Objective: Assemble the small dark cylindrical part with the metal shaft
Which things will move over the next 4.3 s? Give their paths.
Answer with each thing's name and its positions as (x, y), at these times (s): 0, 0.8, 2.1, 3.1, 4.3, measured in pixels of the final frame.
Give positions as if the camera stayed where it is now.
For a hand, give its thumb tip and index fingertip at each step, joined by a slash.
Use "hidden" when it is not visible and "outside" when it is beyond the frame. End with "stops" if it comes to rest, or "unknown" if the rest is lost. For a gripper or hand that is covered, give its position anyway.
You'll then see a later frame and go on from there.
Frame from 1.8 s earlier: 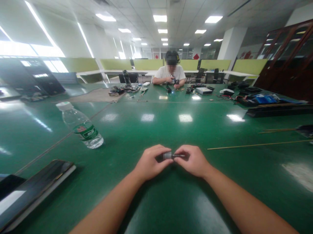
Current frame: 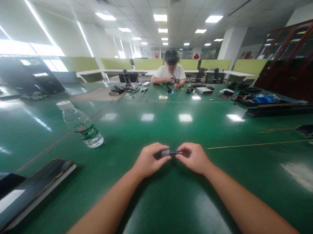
dark cylindrical part with metal shaft: (165, 153) (164, 151) (152, 137) (70, 194) (58, 218)
small dark ring nut: (174, 154) (177, 152) (178, 151) hidden (173, 161)
left hand: (170, 157)/(170, 150) (168, 155)/(169, 148) (156, 139)/(153, 134) (75, 195)/(73, 193) (151, 174)/(155, 162)
right hand: (178, 156)/(178, 155) (179, 155)/(178, 153) (179, 153)/(179, 151) (176, 157)/(176, 155) (173, 166)/(174, 164)

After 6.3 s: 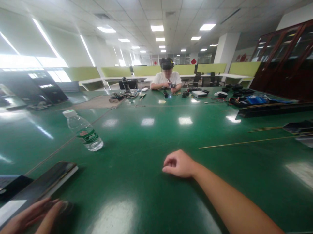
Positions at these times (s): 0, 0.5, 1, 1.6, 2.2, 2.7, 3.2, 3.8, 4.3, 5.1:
right hand: (163, 171)/(165, 169) (163, 172)/(165, 169) (163, 170)/(165, 168) (167, 164)/(168, 162) (167, 169)/(170, 165) (167, 168)/(170, 165) (170, 160)/(170, 160) (172, 158)/(168, 154) (170, 159)/(166, 152) (169, 159)/(167, 156)

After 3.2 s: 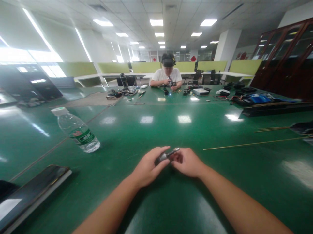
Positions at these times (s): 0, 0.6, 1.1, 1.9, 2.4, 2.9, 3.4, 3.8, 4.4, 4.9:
left hand: (167, 161)/(169, 149) (166, 160)/(166, 151) (165, 160)/(167, 154) (168, 164)/(168, 156) (167, 163)/(168, 155) (167, 163)/(167, 154) (167, 162)/(167, 154) (166, 162)/(166, 154) (164, 160)/(164, 152) (163, 160)/(164, 151)
right hand: (174, 163)/(173, 163) (175, 160)/(171, 156) (174, 162)/(169, 154) (172, 162)/(171, 159) (172, 162)/(171, 160) (172, 162)/(171, 160) (172, 161)/(172, 159) (172, 160)/(172, 158) (174, 158)/(174, 156) (175, 157)/(175, 156)

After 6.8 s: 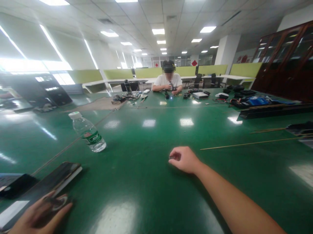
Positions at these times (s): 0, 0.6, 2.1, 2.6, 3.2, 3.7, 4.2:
dark cylindrical part with metal shaft: hidden (62, 202) (62, 202) (102, 167) (129, 142) (164, 154) (165, 155)
right hand: (171, 161)/(171, 159) (167, 168)/(169, 168) (163, 177)/(164, 172) (164, 177)/(164, 172) (165, 173)/(167, 170) (171, 167)/(171, 161) (171, 170)/(172, 165)

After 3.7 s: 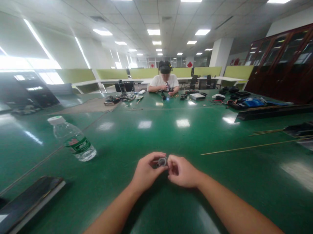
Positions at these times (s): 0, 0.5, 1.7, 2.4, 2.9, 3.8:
right hand: (171, 178)/(171, 171) (170, 181)/(172, 175) (171, 168)/(168, 162) (171, 162)/(168, 160) (172, 164)/(169, 162) (173, 161)/(172, 160)

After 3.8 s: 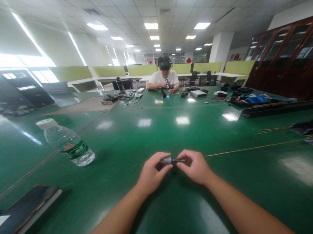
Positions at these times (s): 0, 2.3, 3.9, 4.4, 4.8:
dark cylindrical part with metal shaft: (167, 161) outside outside outside (133, 186)
left hand: (171, 165)/(171, 157) (156, 186)/(163, 173) unknown
right hand: (179, 164)/(178, 163) (175, 180)/(174, 174) unknown

